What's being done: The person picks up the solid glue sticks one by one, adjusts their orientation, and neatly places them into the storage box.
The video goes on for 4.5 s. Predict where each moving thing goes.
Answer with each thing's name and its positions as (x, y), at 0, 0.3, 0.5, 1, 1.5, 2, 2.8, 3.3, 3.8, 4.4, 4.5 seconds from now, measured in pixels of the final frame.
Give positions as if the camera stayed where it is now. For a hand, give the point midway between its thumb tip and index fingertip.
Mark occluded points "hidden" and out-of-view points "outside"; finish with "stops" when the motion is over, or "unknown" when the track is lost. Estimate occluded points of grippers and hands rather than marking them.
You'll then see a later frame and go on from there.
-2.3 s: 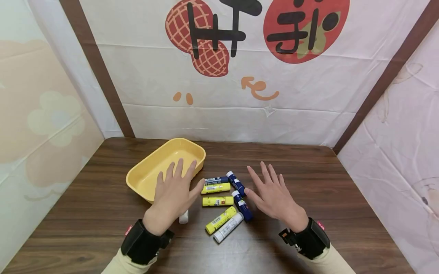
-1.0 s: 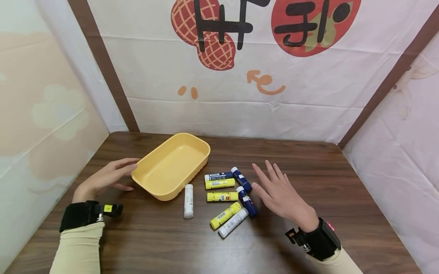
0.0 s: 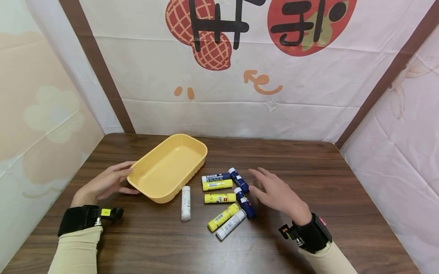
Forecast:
right hand: (241, 178) (237, 179) (235, 179) (233, 179) (230, 179) (230, 179) (232, 179) (233, 185) stops

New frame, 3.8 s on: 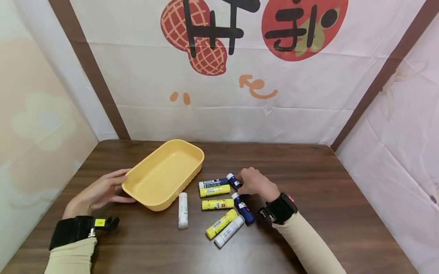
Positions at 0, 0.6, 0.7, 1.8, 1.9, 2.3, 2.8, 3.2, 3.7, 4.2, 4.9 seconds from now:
blue glue stick with white end: (237, 183) (237, 184) (236, 184) (237, 184) (237, 184) (237, 184) (238, 182) (236, 180) (233, 176) (228, 172) (216, 166)
right hand: (230, 190) (231, 189) (231, 189) (230, 188) (230, 188) (229, 188) (231, 184) (230, 182) (226, 178) (221, 174) (211, 171)

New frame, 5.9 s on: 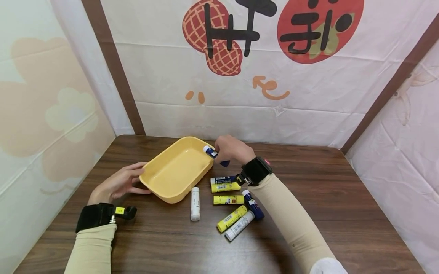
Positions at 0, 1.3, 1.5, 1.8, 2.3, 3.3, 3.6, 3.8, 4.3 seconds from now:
blue glue stick with white end: (216, 156) (203, 149) (202, 149) stops
right hand: (212, 158) (198, 150) (197, 149) stops

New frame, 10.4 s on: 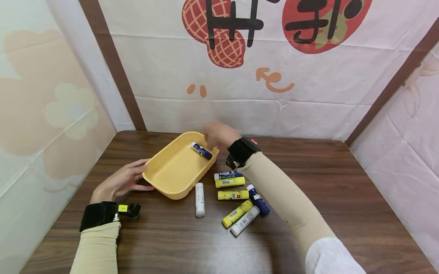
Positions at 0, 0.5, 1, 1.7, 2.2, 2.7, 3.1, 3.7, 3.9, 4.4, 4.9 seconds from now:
right hand: (201, 146) (215, 149) (219, 161) (217, 170) (218, 171) (221, 171) (221, 172) (223, 172) stops

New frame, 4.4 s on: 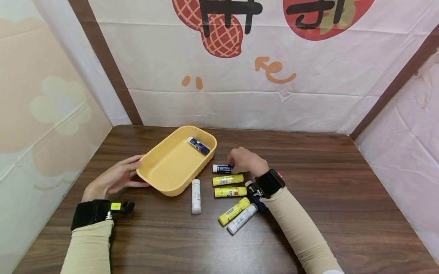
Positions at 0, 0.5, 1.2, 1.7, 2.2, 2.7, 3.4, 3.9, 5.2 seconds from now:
navy glue stick with white lettering: (227, 169) (228, 169) (229, 168) (229, 167) (232, 164) stops

